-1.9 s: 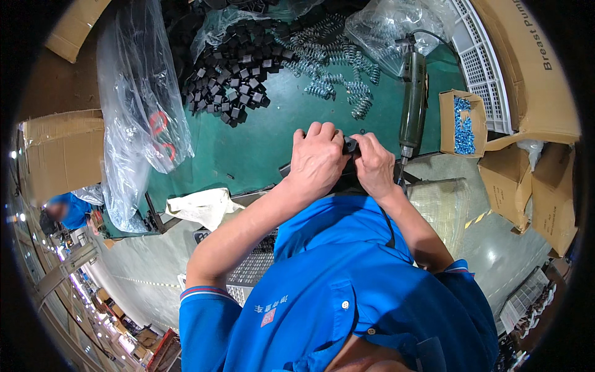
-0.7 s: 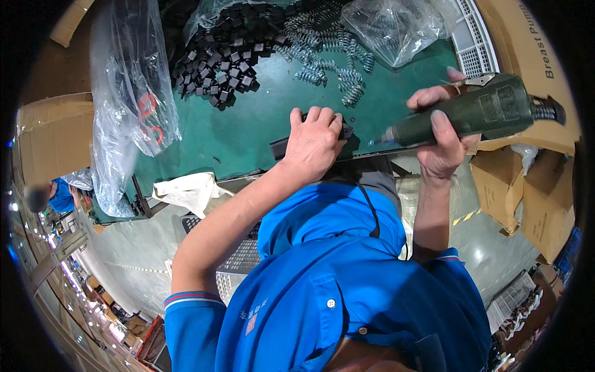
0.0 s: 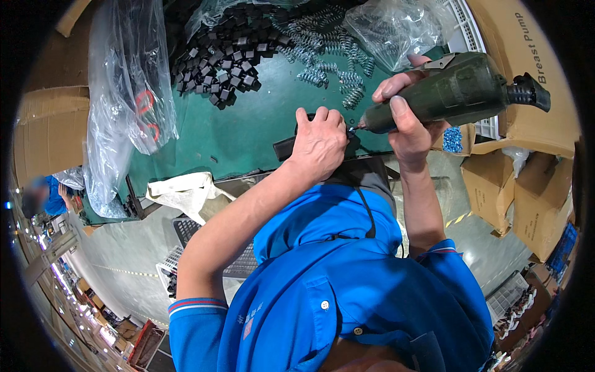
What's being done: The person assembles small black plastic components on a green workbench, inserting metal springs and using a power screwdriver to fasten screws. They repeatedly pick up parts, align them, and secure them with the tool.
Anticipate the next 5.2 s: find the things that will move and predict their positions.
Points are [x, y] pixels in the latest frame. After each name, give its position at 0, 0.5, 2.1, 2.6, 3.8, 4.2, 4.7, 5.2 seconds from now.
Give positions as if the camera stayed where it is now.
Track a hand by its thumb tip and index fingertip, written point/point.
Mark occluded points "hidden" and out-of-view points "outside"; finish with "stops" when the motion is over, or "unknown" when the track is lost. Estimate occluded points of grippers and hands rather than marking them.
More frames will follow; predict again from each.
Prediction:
dark green electric screwdriver: [446, 95] [435, 106] [431, 78] [433, 94] [422, 70] [466, 75] [444, 67] [448, 72]
right hand: [396, 100]/[414, 53] [366, 120]/[379, 70] [449, 108]/[400, 41] [407, 101]/[389, 57] [447, 92]/[394, 35] [532, 107]/[466, 32] [496, 90]/[435, 25] [494, 91]/[438, 29]

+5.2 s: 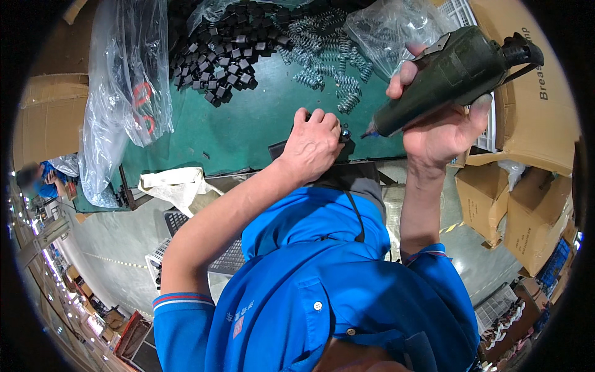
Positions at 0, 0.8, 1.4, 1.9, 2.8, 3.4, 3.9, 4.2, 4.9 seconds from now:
dark green electric screwdriver: [444, 82] [430, 82] [426, 99] [409, 101] [408, 94] stops
round black plastic joint with stem: [312, 142] [313, 142] [313, 142] [311, 142] [308, 166] [298, 185] hidden hidden hidden
small blue screw: [345, 133] [342, 133] hidden hidden [313, 155] hidden hidden hidden hidden
left hand: [337, 149]/[333, 131] [339, 148]/[335, 130] [340, 145]/[334, 133] [338, 148]/[335, 132] [312, 169]/[305, 139] [295, 183]/[289, 169] [239, 219]/[232, 204] [269, 100]/[264, 85] outside
right hand: [491, 104]/[438, 38] [409, 84]/[393, 49] [362, 117]/[370, 74] [359, 134]/[348, 80] [317, 147]/[333, 158] [298, 158]/[304, 177] [444, 125]/[449, 118] [445, 130]/[449, 131] [428, 186]/[427, 180]

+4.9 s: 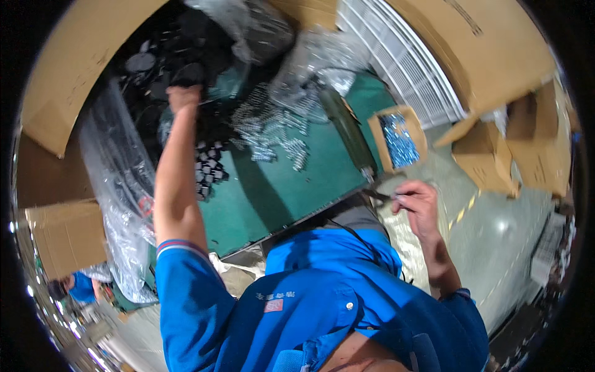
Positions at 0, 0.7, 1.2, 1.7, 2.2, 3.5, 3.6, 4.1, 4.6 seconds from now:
round black plastic joint with stem: [189, 76] [271, 208] [286, 206] stops
small black plastic cap: hidden hidden hidden hidden hidden [257, 184] [258, 184] [272, 192] [280, 192]
metal coil spring: hidden hidden hidden hidden hidden [284, 171] [285, 170] [277, 175] [268, 181]
small blue screw: [399, 196] [377, 190] [383, 189] hidden hidden hidden hidden hidden hidden
left hand: [203, 84]/[176, 88] [250, 198]/[268, 191] [246, 190]/[255, 175] [217, 156]/[198, 149] [257, 177]/[246, 162] [255, 188]/[251, 169] [253, 188]/[253, 171] [262, 193]/[270, 188] [280, 205]/[279, 195]
right hand: [400, 196]/[397, 191] [375, 196]/[378, 184] [380, 193]/[383, 184] [387, 186]/[391, 173] [275, 143]/[274, 138] [284, 171]/[284, 164] [286, 175]/[284, 164] [280, 201]/[267, 188] [287, 205]/[272, 189]

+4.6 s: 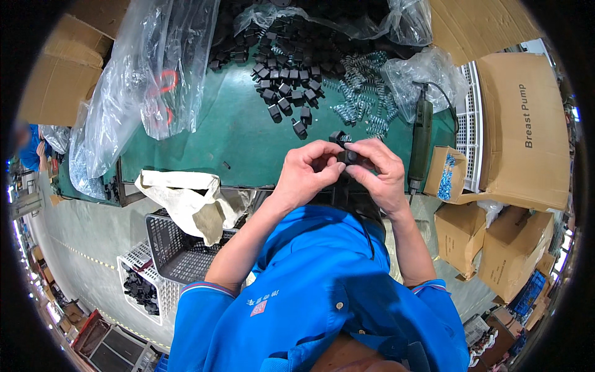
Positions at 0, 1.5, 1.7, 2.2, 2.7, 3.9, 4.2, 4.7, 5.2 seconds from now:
dark green electric screwdriver: [421, 138] [421, 138] [421, 138] [421, 138] [421, 138] [421, 138] [421, 138] [451, 149] [466, 159]
round black plastic joint with stem: [340, 175] [343, 171] [343, 171] [337, 181] [331, 197] [319, 169] [319, 165] [311, 169] [316, 165]
small black plastic cap: [349, 156] [360, 134] [348, 140] [349, 148] [349, 171] [341, 168] [343, 164] [343, 170] hidden
left hand: [339, 168]/[341, 158] [337, 161]/[324, 143] [337, 162]/[324, 141] [323, 155]/[339, 153] [330, 176]/[340, 169] [330, 178]/[338, 153] [334, 177]/[341, 151] [332, 181]/[335, 160] [337, 180]/[343, 158]
right hand: [349, 172]/[347, 149] [356, 137]/[360, 133] [346, 142]/[352, 131] [346, 153]/[351, 146] [343, 181]/[349, 171] [356, 177]/[361, 162] [402, 149]/[432, 131] [437, 159]/[434, 134] [427, 163]/[444, 123]

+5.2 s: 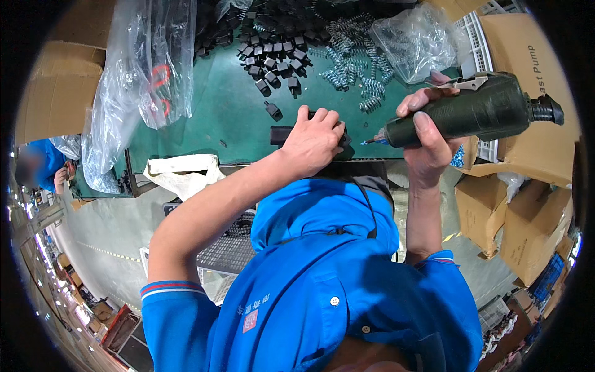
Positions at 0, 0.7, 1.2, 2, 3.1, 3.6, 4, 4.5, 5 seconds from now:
dark green electric screwdriver: [465, 112] [444, 110] [460, 127] [449, 114] [394, 123] [462, 109] [462, 71] [444, 53] [439, 99]
small blue screw: [364, 143] [348, 137] [367, 140] [358, 134] hidden hidden hidden hidden [343, 116]
left hand: [336, 150]/[341, 126] [338, 150]/[343, 128] [326, 152]/[340, 121] [335, 152]/[336, 137] [333, 146]/[334, 140] [335, 152]/[339, 134] [333, 150]/[335, 139] [335, 153]/[340, 135] [335, 152]/[341, 133]
right hand: [418, 118]/[435, 73] [388, 116]/[413, 72] [411, 128]/[432, 84] [395, 123]/[408, 73] [347, 134]/[358, 102] [423, 106]/[441, 75] [427, 57]/[447, 42] [404, 45]/[416, 33] [418, 93]/[432, 63]

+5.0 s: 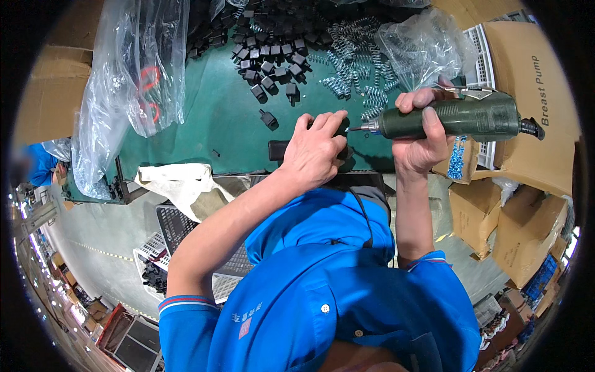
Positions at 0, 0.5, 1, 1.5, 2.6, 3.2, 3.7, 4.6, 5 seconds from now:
dark green electric screwdriver: [449, 118] [444, 123] [443, 121] [454, 123] [451, 139] [433, 150] [502, 146] [412, 114] [412, 114]
round black plastic joint with stem: [311, 149] [311, 151] [309, 151] [309, 153] [311, 151] [312, 150] [311, 148] [283, 188] hidden
small blue screw: [347, 130] [350, 131] [353, 132] [356, 134] [352, 151] hidden hidden [287, 177] hidden
left hand: [334, 161]/[340, 142] [335, 163]/[339, 145] [332, 165]/[338, 143] [335, 163]/[342, 141] [336, 162]/[341, 145] [336, 158]/[336, 152] [334, 161]/[338, 145] [295, 191]/[285, 168] [239, 234]/[230, 223]
right hand: [428, 111]/[443, 78] [420, 119]/[434, 88] [418, 115]/[429, 85] [430, 116]/[441, 85] [406, 140]/[425, 101] [348, 153]/[364, 110] [472, 153]/[469, 90] [289, 166]/[298, 183] [455, 122]/[454, 126]

